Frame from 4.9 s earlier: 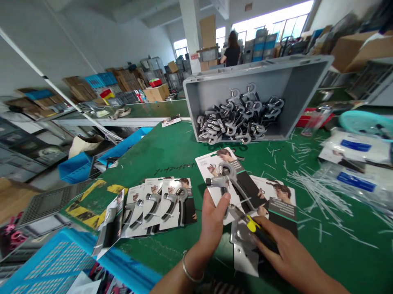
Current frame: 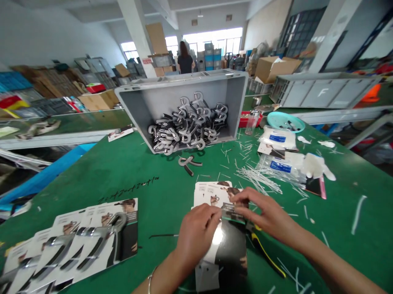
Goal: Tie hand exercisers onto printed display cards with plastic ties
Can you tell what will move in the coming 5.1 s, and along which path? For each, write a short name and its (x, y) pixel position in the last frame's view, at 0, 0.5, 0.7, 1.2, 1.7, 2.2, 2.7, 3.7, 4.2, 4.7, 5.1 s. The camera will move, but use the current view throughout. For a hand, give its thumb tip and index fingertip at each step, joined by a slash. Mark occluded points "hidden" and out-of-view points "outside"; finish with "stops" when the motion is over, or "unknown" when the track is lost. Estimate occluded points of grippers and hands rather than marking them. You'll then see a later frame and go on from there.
printed display card: (220, 225) (220, 225) (217, 224) (201, 217) (201, 216) (189, 218) (189, 219) (189, 220) (189, 220) (187, 219) (186, 223)
white plastic zip tie: (230, 207) (227, 203) (230, 195) (215, 215) (212, 206) (201, 198) (198, 207) hidden hidden hidden hidden
left hand: (220, 213)/(222, 217) (207, 215)/(205, 211) (202, 218)/(194, 201) (203, 226)/(204, 211) (199, 218)/(199, 211) (175, 213)/(176, 205) (179, 218)/(182, 211) unknown
right hand: (236, 210)/(232, 205) (225, 204)/(224, 210) (225, 202)/(224, 207) (216, 217)/(220, 225) (209, 207)/(209, 212) (198, 197)/(198, 199) (189, 209)/(188, 210) (186, 210)/(185, 211) (191, 212)/(184, 216) (184, 216)/(184, 217) (216, 192)/(214, 191)

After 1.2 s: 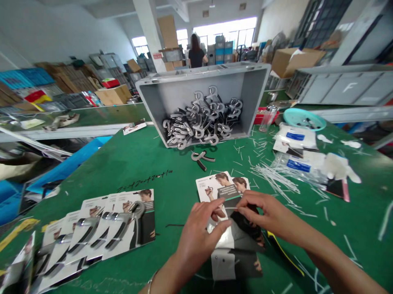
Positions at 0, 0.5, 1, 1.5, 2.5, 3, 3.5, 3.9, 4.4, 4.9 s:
printed display card: (221, 209) (220, 209) (207, 210) (206, 211) (206, 212) (206, 212) (204, 211) (204, 215) (213, 208) (214, 207)
white plastic zip tie: (237, 208) (234, 200) (222, 191) (217, 200) hidden hidden hidden hidden hidden hidden
left hand: (225, 219)/(225, 204) (220, 211)/(218, 203) (194, 204)/(193, 196) (197, 209)/(198, 203) unknown
right hand: (239, 210)/(242, 218) (231, 200)/(230, 205) (219, 190)/(218, 192) (208, 201)/(206, 202) (204, 202)/(203, 203) (209, 204)/(202, 208) (202, 208)/(202, 208) (235, 187)/(231, 186) (254, 173)/(257, 174) (266, 169)/(264, 167)

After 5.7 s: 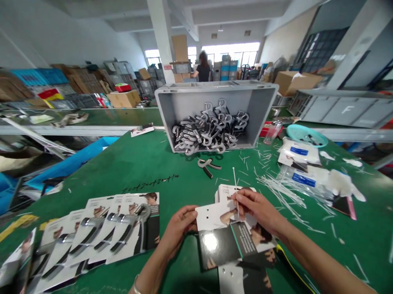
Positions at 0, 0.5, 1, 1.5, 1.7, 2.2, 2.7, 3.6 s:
printed display card: (227, 233) (227, 231) (227, 228) (233, 227) (234, 227) (235, 230) stops
white plastic zip tie: (236, 193) (233, 181) (222, 188) (226, 187) (228, 188) (224, 196) hidden hidden
left hand: (198, 212)/(200, 209) (198, 214)/(200, 212) (198, 210)/(200, 208) (199, 204)/(204, 203) (206, 206)/(209, 202) (214, 212)/(214, 206) (200, 238)/(205, 235) (212, 217)/(213, 209)
right hand: (237, 195)/(233, 200) (226, 191)/(227, 193) (217, 196)/(218, 198) (221, 193)/(220, 196) (222, 193)/(221, 195) (217, 202)/(217, 204) (217, 204)/(213, 206) (218, 210)/(212, 209)

